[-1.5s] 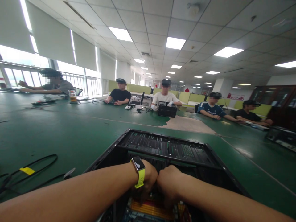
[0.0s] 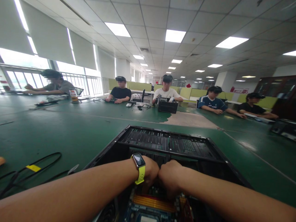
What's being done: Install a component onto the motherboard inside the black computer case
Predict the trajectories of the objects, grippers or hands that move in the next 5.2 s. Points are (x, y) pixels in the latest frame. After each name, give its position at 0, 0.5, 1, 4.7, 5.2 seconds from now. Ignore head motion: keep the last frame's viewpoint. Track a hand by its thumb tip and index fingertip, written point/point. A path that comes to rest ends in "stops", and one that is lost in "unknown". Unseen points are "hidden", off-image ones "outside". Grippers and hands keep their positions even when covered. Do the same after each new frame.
left hand: (137, 189)/(148, 183) (139, 193)/(147, 184) (137, 191)/(146, 187) (139, 196)/(148, 186) (143, 194)/(150, 184)
right hand: (174, 198)/(165, 185) (169, 201)/(162, 186) (171, 200)/(163, 188) (169, 202)/(168, 189) (169, 200)/(168, 190)

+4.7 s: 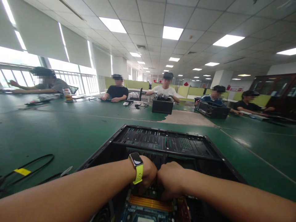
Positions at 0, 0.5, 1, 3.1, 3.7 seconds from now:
open black computer case: (158, 182) (158, 182) (158, 182) (174, 149) (176, 127)
left hand: (136, 197)/(145, 187) (140, 195)/(147, 185) (138, 198)/(145, 186) (144, 126)/(147, 127) (148, 124)/(153, 121)
right hand: (166, 202)/(165, 189) (166, 200)/(165, 190) (166, 200)/(165, 190) (192, 161)/(194, 158) (182, 124)/(183, 125)

